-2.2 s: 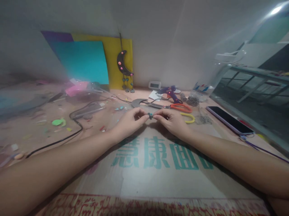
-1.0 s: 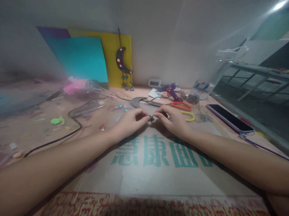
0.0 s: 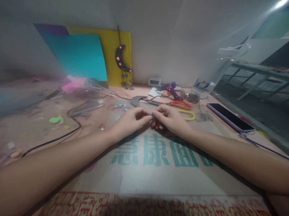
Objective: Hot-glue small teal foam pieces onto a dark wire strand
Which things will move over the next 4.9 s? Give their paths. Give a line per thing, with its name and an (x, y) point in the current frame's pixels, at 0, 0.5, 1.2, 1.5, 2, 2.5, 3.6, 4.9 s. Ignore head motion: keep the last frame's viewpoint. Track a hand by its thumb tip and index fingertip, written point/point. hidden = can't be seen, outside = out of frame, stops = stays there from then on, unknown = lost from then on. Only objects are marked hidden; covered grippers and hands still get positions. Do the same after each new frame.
right hand: (152, 112)/(155, 117) (153, 112)/(155, 118) (153, 114)/(151, 112) (154, 112)/(151, 111) (151, 114)/(151, 114) (150, 115)/(152, 116) (154, 111)/(152, 116) (152, 114)/(151, 114)

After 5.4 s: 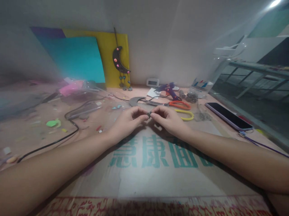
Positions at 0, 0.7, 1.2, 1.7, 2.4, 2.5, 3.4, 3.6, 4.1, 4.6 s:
left hand: (149, 116)/(148, 116) (145, 112)/(146, 112) (146, 116)/(145, 118) (145, 111)/(143, 113) (148, 116)/(146, 117) (147, 116)/(145, 118) (148, 115)/(147, 117) (147, 115)/(146, 117) (147, 116)/(146, 117) (145, 112)/(144, 115)
right hand: (151, 115)/(152, 117) (151, 113)/(152, 115) (150, 114)/(149, 114) (153, 109)/(153, 111) (150, 115)/(149, 117) (149, 116)/(148, 118) (150, 114)/(151, 115) (150, 115)/(150, 116) (150, 115)/(149, 117) (153, 109)/(153, 116)

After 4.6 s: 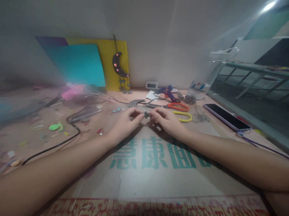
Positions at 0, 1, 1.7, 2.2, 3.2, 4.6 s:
right hand: (151, 112)/(151, 118) (146, 119)/(149, 120) (146, 121)/(150, 119) (147, 120)/(146, 128) (151, 114)/(148, 115) (151, 113)/(151, 117)

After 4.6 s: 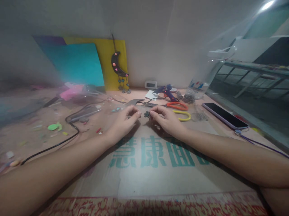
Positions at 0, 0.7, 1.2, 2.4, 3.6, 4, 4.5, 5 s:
left hand: (140, 112)/(139, 115) (141, 113)/(139, 117) (139, 114)/(137, 116) (141, 113)/(142, 116) (147, 119)/(145, 119) (145, 117)/(144, 120) (145, 116)/(144, 119) (143, 114)/(142, 118)

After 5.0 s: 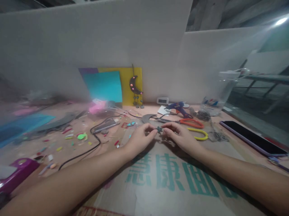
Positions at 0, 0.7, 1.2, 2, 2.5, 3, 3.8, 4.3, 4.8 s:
blue hot glue gun: (177, 107) (177, 107) (177, 107) (177, 107) (177, 107) (177, 107) (177, 107) (182, 106) (190, 109)
right hand: (163, 129)/(161, 128) (164, 130)/(162, 134) (162, 133)/(162, 134) (160, 136)/(159, 135) (165, 127)/(163, 132) (165, 127)/(163, 131) (182, 112)/(183, 106) (184, 113)/(183, 108) (180, 114)/(180, 115)

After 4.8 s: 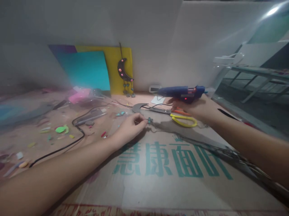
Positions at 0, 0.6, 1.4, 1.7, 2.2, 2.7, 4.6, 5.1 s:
blue hot glue gun: (183, 94) (175, 118) (174, 122) (173, 122) (173, 121) (173, 121) (173, 126) (195, 101)
right hand: (172, 101)/(172, 102) (172, 126)/(168, 129) (168, 128)/(169, 132) (167, 126)/(172, 133) (167, 125)/(174, 132) (166, 125)/(163, 121) (165, 131)/(172, 132) (188, 101)/(177, 112)

